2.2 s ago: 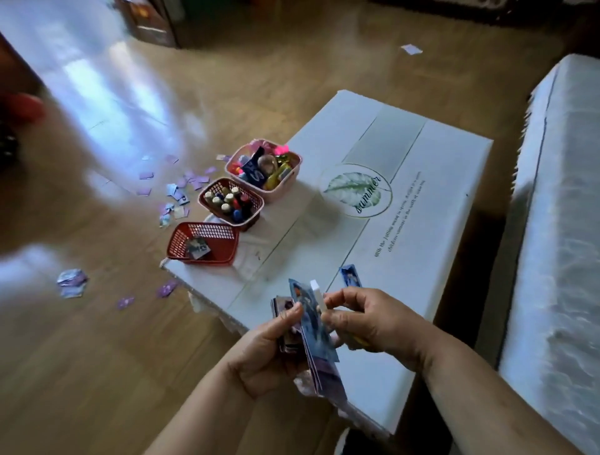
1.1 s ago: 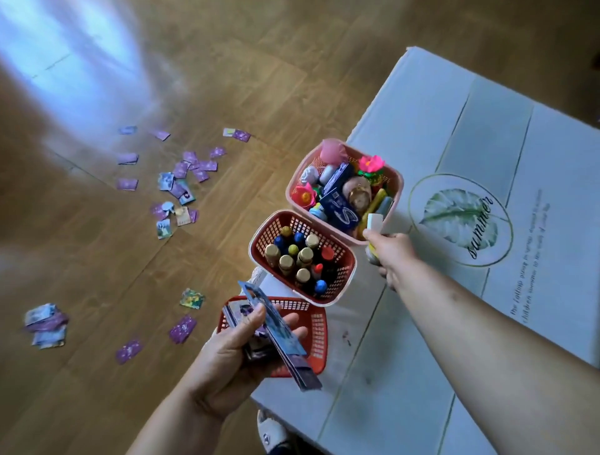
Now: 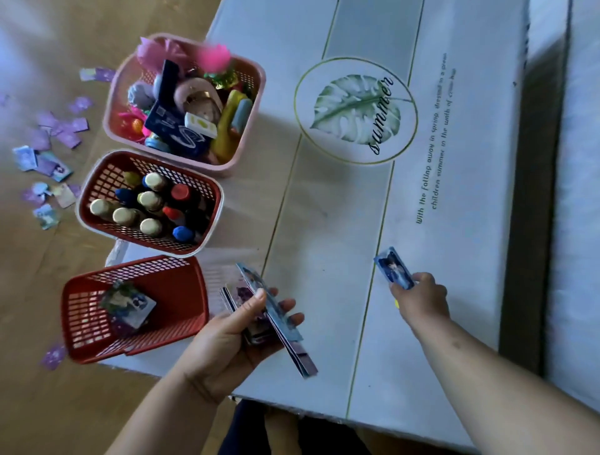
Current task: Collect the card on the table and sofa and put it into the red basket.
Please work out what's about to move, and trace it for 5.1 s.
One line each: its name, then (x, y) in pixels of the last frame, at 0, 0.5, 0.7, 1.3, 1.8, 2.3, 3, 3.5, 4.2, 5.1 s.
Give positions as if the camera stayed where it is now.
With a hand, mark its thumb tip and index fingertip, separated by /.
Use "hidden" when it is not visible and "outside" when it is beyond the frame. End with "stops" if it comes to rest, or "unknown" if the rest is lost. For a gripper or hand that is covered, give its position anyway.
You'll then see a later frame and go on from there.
round yellow cards: (397, 303) (403, 309) (405, 311) (252, 373) (93, 329) (78, 330) (57, 332) stops
long blue portrait card: (396, 269) (395, 272) (395, 278) (212, 321) hidden hidden hidden hidden hidden hidden
stack of small cards: (248, 314) (289, 325) (289, 327) (194, 348) outside outside outside outside (13, 339) outside
stack of long cards: (278, 321) (313, 332) (314, 333) (233, 354) (20, 377) outside outside outside (71, 324) (125, 283)
pony picture cards: (128, 306) (128, 306) (128, 306) (128, 306) (128, 306) (128, 306) (115, 313) outside stops
left hand: (276, 300)/(285, 294) (305, 310)/(307, 308) (306, 312)/(306, 307) (228, 325)/(229, 318) (2, 347)/(38, 338) outside/(17, 337) outside/(21, 335) outside (60, 340)/(59, 309) (34, 341)/(28, 324)
right hand: (393, 284)/(409, 282) (396, 295)/(415, 287) (388, 297)/(416, 293) (241, 355)/(247, 348) (125, 286)/(143, 300) (157, 301)/(178, 287) (123, 313)/(147, 306) outside (87, 325)/(88, 312) (161, 288)/(149, 276)

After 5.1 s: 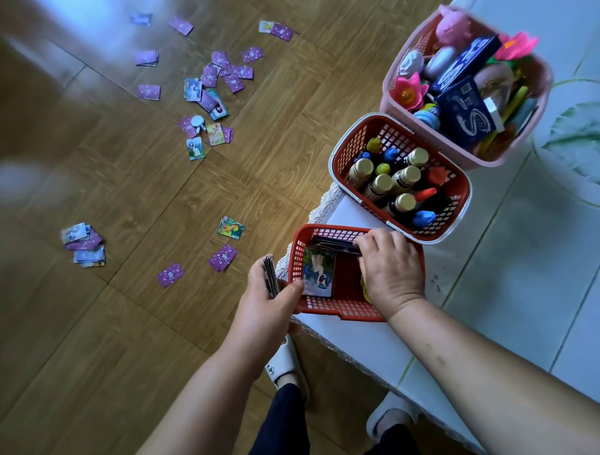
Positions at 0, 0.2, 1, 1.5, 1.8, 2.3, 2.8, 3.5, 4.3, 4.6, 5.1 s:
stack of small cards: (270, 277) (267, 276) (274, 273) (310, 276) (332, 276) (386, 301) (334, 275) (315, 266) stops
stack of long cards: (337, 245) (337, 242) (339, 241) (338, 244) (351, 240) (346, 251) (349, 241) (347, 263) stops
red basket: (354, 273) (354, 273) (354, 273) (354, 273) (354, 273) (354, 273) (354, 273) (353, 272) (360, 263) (347, 279) (337, 294)
white-rimmed basket of bottles: (400, 178) (400, 178) (400, 178) (400, 178) (400, 178) (400, 178) (400, 178) (400, 178) (399, 178) (392, 196) (384, 213)
left hand: (300, 277)/(276, 256) (299, 275)/(273, 253) (307, 273)/(269, 229) (305, 245)/(294, 236) (328, 259)/(315, 240) (325, 260)/(324, 260) (312, 247)/(326, 240) (294, 267)/(288, 247) (305, 250)/(305, 227) (289, 266)/(295, 245) (283, 275)/(263, 257)
right hand: (368, 263)/(364, 247) (359, 254)/(363, 245) (360, 243)/(362, 243) (348, 244)/(357, 250) (324, 292)/(320, 273) (393, 310)/(385, 306) (336, 278)/(338, 273) (367, 267)/(365, 257) (428, 227)/(429, 228) (420, 243)/(418, 240) (441, 246)/(436, 244)

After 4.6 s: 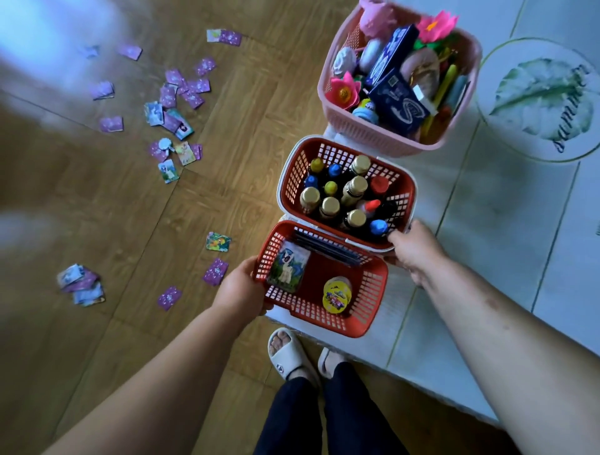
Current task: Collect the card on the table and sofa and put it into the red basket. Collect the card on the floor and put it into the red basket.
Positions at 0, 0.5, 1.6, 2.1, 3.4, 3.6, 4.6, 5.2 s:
red basket: (321, 279) (313, 295) (317, 300) (317, 300) (317, 300) (317, 300) hidden hidden
white-rimmed basket of bottles: (347, 193) (339, 213) (343, 215) (346, 219) (312, 233) (312, 233) hidden hidden
pink basket of toys: (399, 76) (399, 76) (389, 118) (387, 119) (387, 119) (387, 119) hidden hidden
pile of blue and purple cards: (82, 284) (82, 284) (82, 284) (82, 284) (82, 284) (82, 284) (78, 278) (144, 201)
purple patterned card: (169, 297) (169, 297) (169, 297) (169, 297) hidden hidden (162, 302) (164, 208)
left hand: (262, 278)/(266, 256) (258, 288)/(238, 273) (262, 240)/(250, 218) (301, 229)/(282, 201) outside/(7, 327) outside (88, 275)/(64, 281) (137, 207)/(129, 194)
right hand: (382, 232)/(382, 229) (399, 233)/(396, 231) (426, 188)/(424, 185) (398, 237)/(397, 232) (129, 312)/(123, 312) (80, 305)/(76, 305) (168, 302)/(162, 299) (162, 215)/(166, 204)

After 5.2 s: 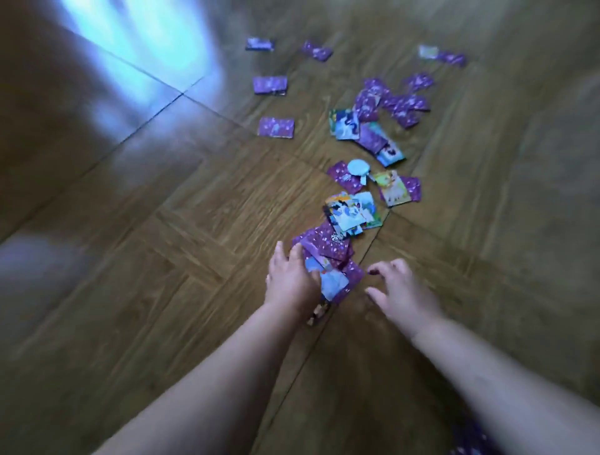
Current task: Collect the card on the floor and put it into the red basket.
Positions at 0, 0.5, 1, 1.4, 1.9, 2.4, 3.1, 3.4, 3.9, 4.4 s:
pile of blue and purple cards: (328, 258) (328, 260) (328, 263) (328, 263) (329, 269) (316, 264) (309, 255) (306, 276) (333, 184) (333, 182)
purple patterned card: (472, 439) outside (440, 389) (400, 340) (362, 298) (349, 271) (354, 278) (354, 278) (354, 278) (349, 221)
green card with orange pony: (467, 369) (464, 364) (435, 330) (405, 289) (378, 261) (361, 240) (361, 242) (361, 243) (386, 206) hidden
left hand: (315, 268)/(296, 241) (338, 296)/(327, 271) (340, 306)/(329, 277) (350, 307)/(339, 277) (327, 300)/(317, 272) (319, 254)/(310, 235) (281, 206)/(272, 197) (278, 216)/(264, 210) (300, 183)/(285, 177) (298, 196)/(280, 189)
right hand: (363, 293)/(368, 271) (445, 434)/(485, 357) (445, 343)/(476, 323) (400, 323)/(435, 295) (363, 303)/(407, 269) (357, 265)/(371, 241) (349, 247)/(320, 232) (325, 294)/(287, 291) (346, 204)/(323, 182) (347, 216)/(335, 183)

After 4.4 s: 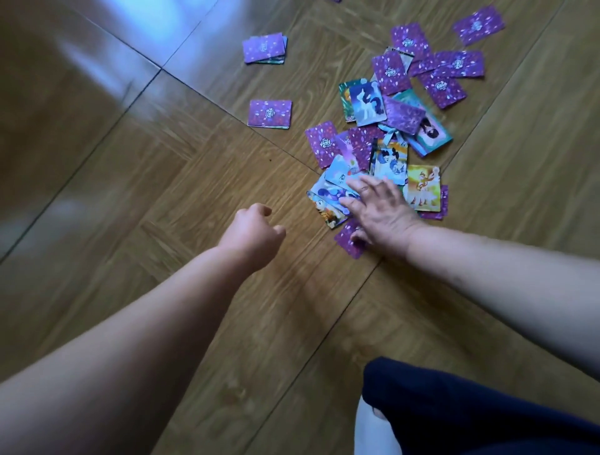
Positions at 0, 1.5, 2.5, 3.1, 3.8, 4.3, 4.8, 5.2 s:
small blue picture card: outside outside outside (327, 62) (347, 78) stops
small stack of purple cards: (264, 48) (264, 48) (264, 48) (311, 67) (328, 75) stops
left hand: (283, 222)/(266, 206) (340, 1)/outside outside (305, 66)/(333, 51) (390, 21)/(369, 10) (373, 52)/outside (376, 48)/outside (370, 56)/(396, 26)
right hand: (348, 235)/(339, 191) (366, 68)/(380, 53) (346, 61)/(358, 51) (366, 74)/(383, 61) (420, 42)/(446, 37) outside (391, 39)/(415, 30) (362, 171)/(427, 140)

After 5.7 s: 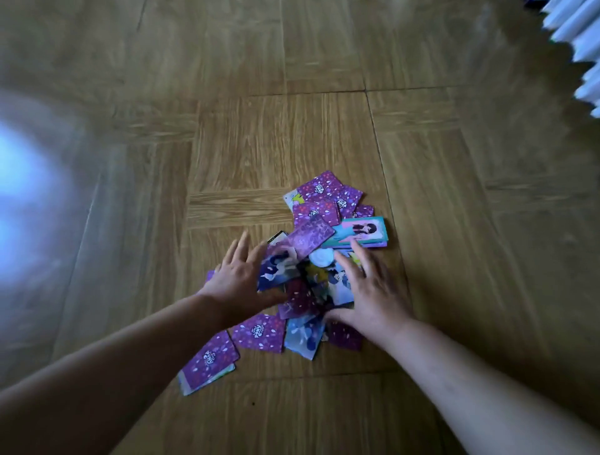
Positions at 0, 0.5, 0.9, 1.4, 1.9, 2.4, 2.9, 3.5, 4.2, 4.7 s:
pile of blue and purple cards: (305, 319) (281, 306) (282, 309) (282, 309) hidden hidden hidden hidden hidden hidden
small stack of purple cards: (239, 267) (229, 261) (224, 261) (224, 261) (224, 261) (224, 261) hidden hidden hidden hidden
long teal card with purple back: (357, 232) (357, 232) (343, 228) (412, 238) (420, 240) stops
long light blue girl card: hidden hidden hidden (349, 236) (349, 236) (349, 236) (347, 242) (399, 245) (407, 250) (407, 250)
long purple card: (309, 236) (309, 236) (309, 236) (309, 236) (309, 236) (320, 244) (303, 239) (294, 243) (306, 244) (324, 230)
pale blue lollipop-shaped toy: (322, 257) (322, 257) (322, 257) (322, 257) (324, 263) (326, 267) (373, 291) (373, 291) (373, 291) hidden
left hand: (288, 296)/(267, 239) (243, 330)/(236, 269) (279, 269)/(264, 250) (287, 258)/(278, 231) (310, 278)/(327, 263) (304, 261)/(299, 224) (282, 240)/(280, 241) (271, 242)/(272, 236) (298, 286)/(282, 280) (298, 282)/(303, 269)
right hand: (323, 311)/(338, 248) (317, 308)/(335, 270) (369, 241)/(362, 212) (437, 256)/(445, 233) (341, 271)/(338, 249) (330, 270)/(343, 261) (352, 255)/(364, 237) (398, 256)/(428, 244) (313, 315)/(303, 260) (317, 308)/(324, 246)

